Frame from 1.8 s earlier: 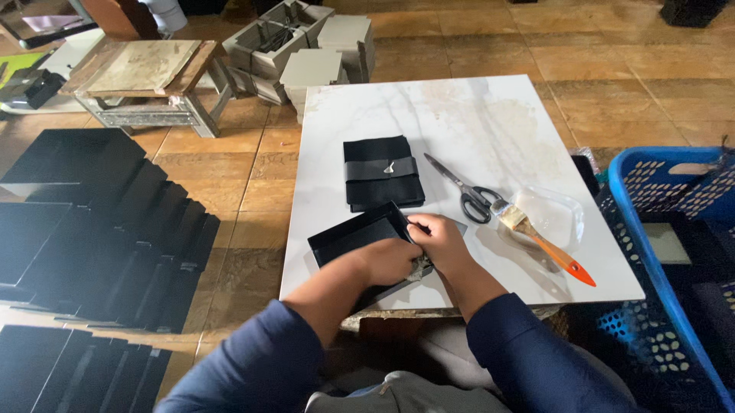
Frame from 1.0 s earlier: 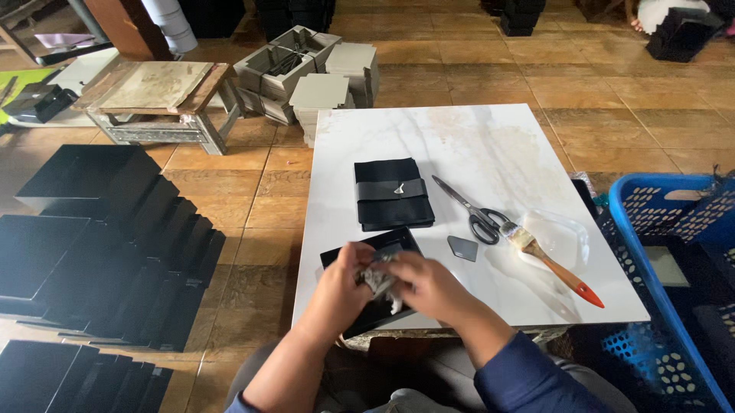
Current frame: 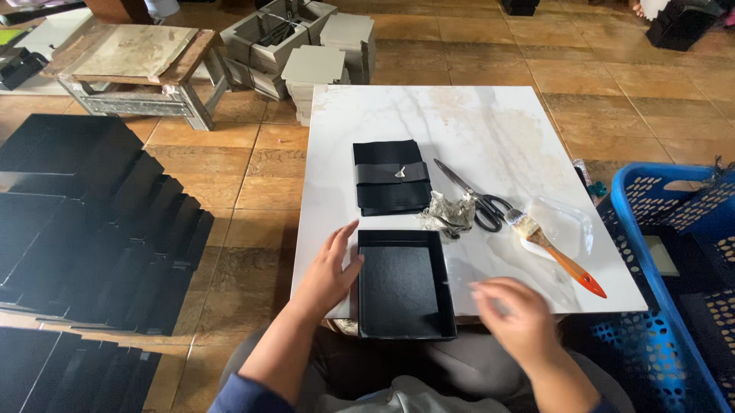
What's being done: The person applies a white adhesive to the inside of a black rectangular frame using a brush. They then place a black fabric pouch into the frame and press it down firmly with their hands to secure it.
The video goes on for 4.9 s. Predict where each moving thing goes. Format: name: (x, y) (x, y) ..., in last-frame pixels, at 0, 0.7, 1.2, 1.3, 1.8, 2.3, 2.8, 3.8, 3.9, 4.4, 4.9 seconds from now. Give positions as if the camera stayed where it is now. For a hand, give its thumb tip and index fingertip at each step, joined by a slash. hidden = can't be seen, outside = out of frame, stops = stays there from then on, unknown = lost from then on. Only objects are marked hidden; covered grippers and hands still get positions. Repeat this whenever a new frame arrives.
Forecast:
shallow black box: (403, 285) (403, 279) (408, 279) (408, 279) (409, 278) (408, 277) (404, 274) (402, 263) (401, 263) (405, 279) (409, 279)
small grey scraper card: (449, 258) (427, 299) (419, 259) (428, 289) (405, 245) (387, 245) hidden hidden hidden hidden hidden
left hand: (360, 259)/(357, 223) (366, 255)/(364, 225) (365, 255)/(364, 225) (365, 254)/(365, 224) (361, 250)/(363, 228) (362, 250)/(362, 228) (349, 242)/(359, 226) (367, 260)/(352, 218) stops
right hand: (478, 294)/(472, 289) (444, 308)/(445, 310) (435, 260)/(435, 264) (444, 295)/(443, 299) (420, 250)/(414, 252) (400, 248)/(402, 250) (391, 284)/(397, 290) (393, 281)/(396, 285) (401, 295)/(407, 300) (376, 249)/(382, 261) (407, 243)/(408, 251)

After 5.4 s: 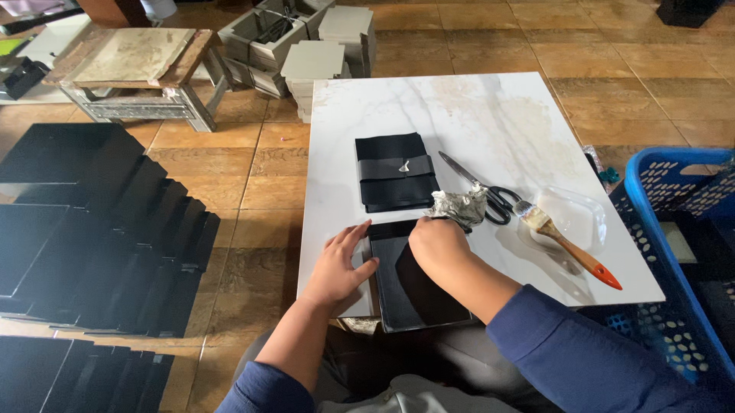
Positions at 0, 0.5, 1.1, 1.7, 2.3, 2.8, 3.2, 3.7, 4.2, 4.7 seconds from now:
small grey scraper card: hidden hidden hidden hidden hidden (442, 302) (446, 295) (450, 287) (428, 277) (410, 271)
right hand: (421, 236)/(429, 243) (452, 277)/(457, 282) (386, 255)/(399, 264) (402, 304)/(411, 312) (413, 232)/(414, 242) (447, 276)/(460, 284) (451, 300)/(469, 304) (462, 304)/(461, 303) (437, 276)/(430, 282) (429, 281)/(420, 280)

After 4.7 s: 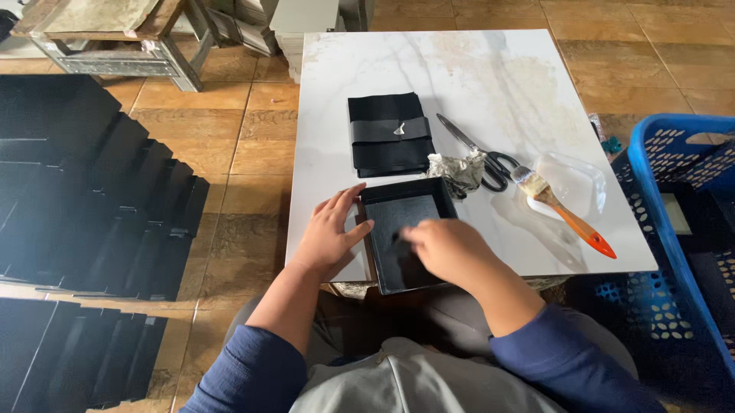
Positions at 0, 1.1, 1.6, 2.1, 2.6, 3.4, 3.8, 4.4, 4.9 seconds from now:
shallow black box: (413, 235) (414, 235) (412, 234) (414, 235) (413, 235) (413, 234) (413, 234) (411, 250) (416, 252)
small grey scraper card: (402, 237) (395, 220) (402, 230) (404, 218) (406, 225) (402, 212) (394, 257) (444, 217) (450, 225)
left hand: (375, 224)/(364, 183) (374, 227)/(364, 184) (374, 226)/(364, 183) (374, 225)/(365, 183) (374, 225)/(363, 184) (375, 226)/(364, 184) (376, 224)/(364, 184) (354, 218)/(345, 211) (370, 232)/(367, 215)
right hand: (421, 248)/(412, 247) (413, 224)/(405, 218) (418, 232)/(407, 226) (415, 222)/(409, 213) (419, 228)/(406, 217) (413, 217)/(404, 202) (407, 255)/(391, 253) (453, 225)/(451, 208) (464, 233)/(461, 222)

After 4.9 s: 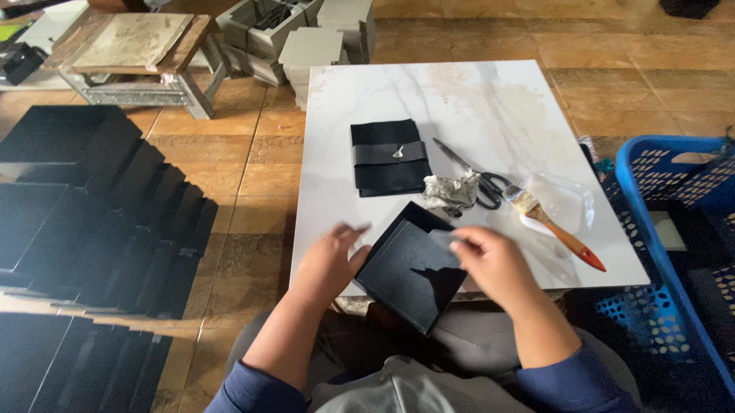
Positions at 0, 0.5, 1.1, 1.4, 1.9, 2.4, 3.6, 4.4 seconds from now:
shallow black box: (413, 266) (426, 273) (428, 265) (426, 262) (423, 257) (422, 251) (411, 260) (411, 258)
small grey scraper card: (444, 240) (414, 231) hidden hidden hidden hidden (423, 292) (433, 260)
left hand: (370, 247)/(367, 231) (382, 255)/(390, 235) (385, 259)/(390, 235) (383, 258)/(388, 235) (381, 259)/(392, 231) (380, 260)/(386, 235) (375, 241)/(367, 208) (370, 233)/(373, 204)
right hand: (457, 247)/(454, 236) (421, 239)/(431, 237) (406, 264)/(415, 266) (408, 224)/(415, 226) (410, 225)/(412, 225) (431, 220)/(435, 228) (435, 284)/(432, 285) (451, 268)/(452, 277)

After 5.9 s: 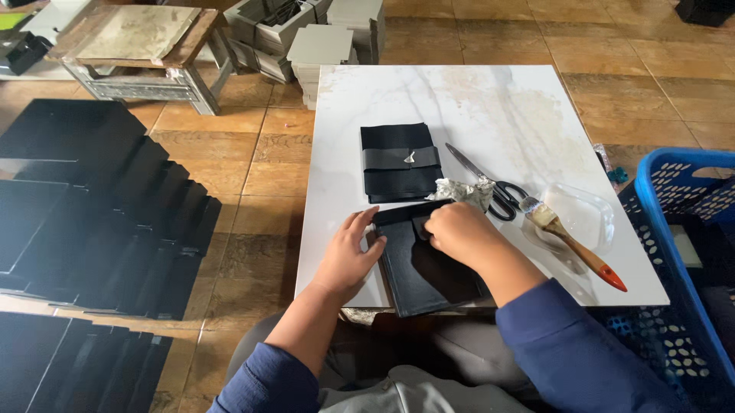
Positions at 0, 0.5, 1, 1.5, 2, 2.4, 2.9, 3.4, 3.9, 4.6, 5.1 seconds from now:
small grey scraper card: (421, 227) (409, 262) (404, 266) (399, 270) (398, 260) (403, 270) (419, 289) (453, 286) (462, 271) (444, 294) (424, 292)
left hand: (382, 239)/(377, 205) (372, 231)/(376, 205) (367, 230)/(377, 205) (365, 227)/(376, 205) (372, 227)/(376, 205) (373, 226)/(377, 205) (377, 227)/(378, 207) (380, 232)/(379, 211) (380, 232)/(379, 213) (382, 233)/(382, 213) (379, 235)/(383, 219)
right hand: (436, 239)/(441, 238) (423, 269)/(429, 269) (412, 271)/(419, 275) (408, 267)/(420, 273) (407, 266)/(409, 265) (410, 263)/(410, 267) (422, 277)/(420, 282) (458, 282)/(464, 285) (458, 257)/(476, 269) (449, 296)/(458, 295) (431, 284)/(426, 287)

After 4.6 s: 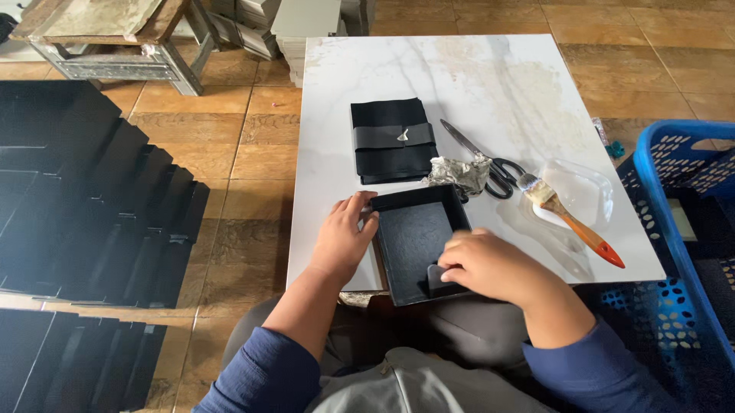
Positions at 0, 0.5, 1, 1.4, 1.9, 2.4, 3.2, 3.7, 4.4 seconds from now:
crumpled grey rag: (458, 174) (458, 174) (458, 174) (458, 174) (458, 174) (411, 193) (422, 215) (403, 272) (419, 204)
small grey scraper card: (440, 276) (419, 276) (407, 249) (410, 285) (484, 221) stops
left hand: (375, 216)/(375, 195) (372, 218)/(376, 201) (375, 216)/(376, 195) (374, 215)/(374, 196) (368, 211)/(366, 210) (363, 206)/(373, 202) (362, 206)/(371, 205) stops
right hand: (445, 278)/(454, 276) (427, 267)/(422, 270) (412, 244)/(410, 246) (421, 279)/(420, 283) (481, 209)/(463, 200) (400, 222)/(398, 216) (422, 231)/(423, 234) (417, 294)/(412, 310) (409, 220)/(421, 211)

